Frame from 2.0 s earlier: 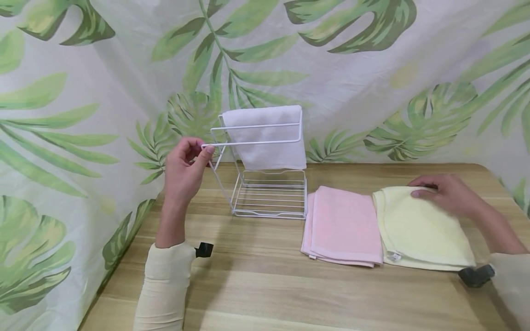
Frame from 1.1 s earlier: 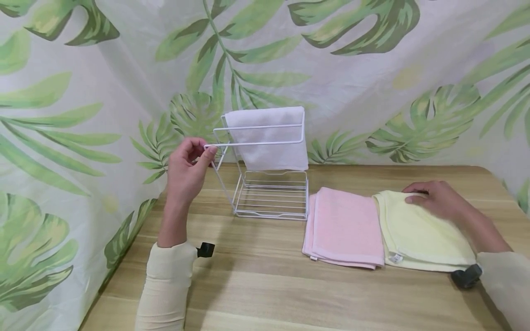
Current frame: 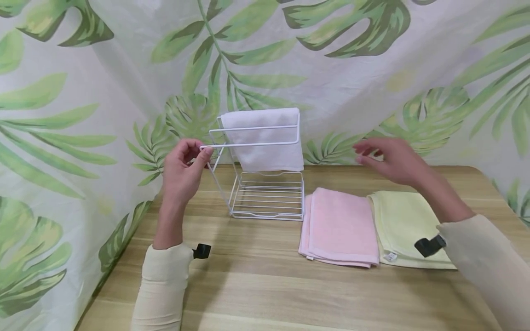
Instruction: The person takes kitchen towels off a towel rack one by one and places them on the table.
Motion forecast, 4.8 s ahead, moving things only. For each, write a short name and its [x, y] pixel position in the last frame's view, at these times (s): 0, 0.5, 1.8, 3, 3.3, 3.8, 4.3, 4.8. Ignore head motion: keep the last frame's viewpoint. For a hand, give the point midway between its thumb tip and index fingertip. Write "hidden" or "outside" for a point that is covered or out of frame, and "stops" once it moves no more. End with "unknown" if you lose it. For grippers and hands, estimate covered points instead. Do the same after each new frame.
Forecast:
right hand: [344, 155] [313, 129] [268, 105] [253, 106] [249, 111] [250, 115] [253, 118] [252, 110]

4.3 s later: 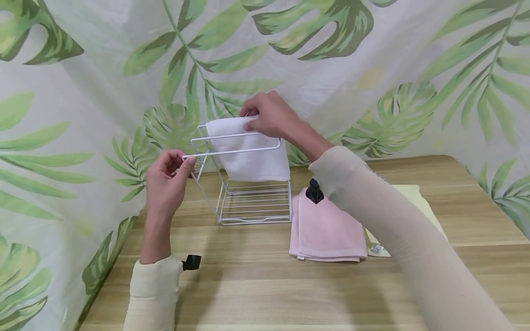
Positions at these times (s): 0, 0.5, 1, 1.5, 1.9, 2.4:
white towel: [250, 149] [245, 141] [241, 136] [234, 116] [240, 112] [258, 103]
right hand: [232, 123] [230, 115] [229, 108] [228, 89] [234, 90] [254, 78]

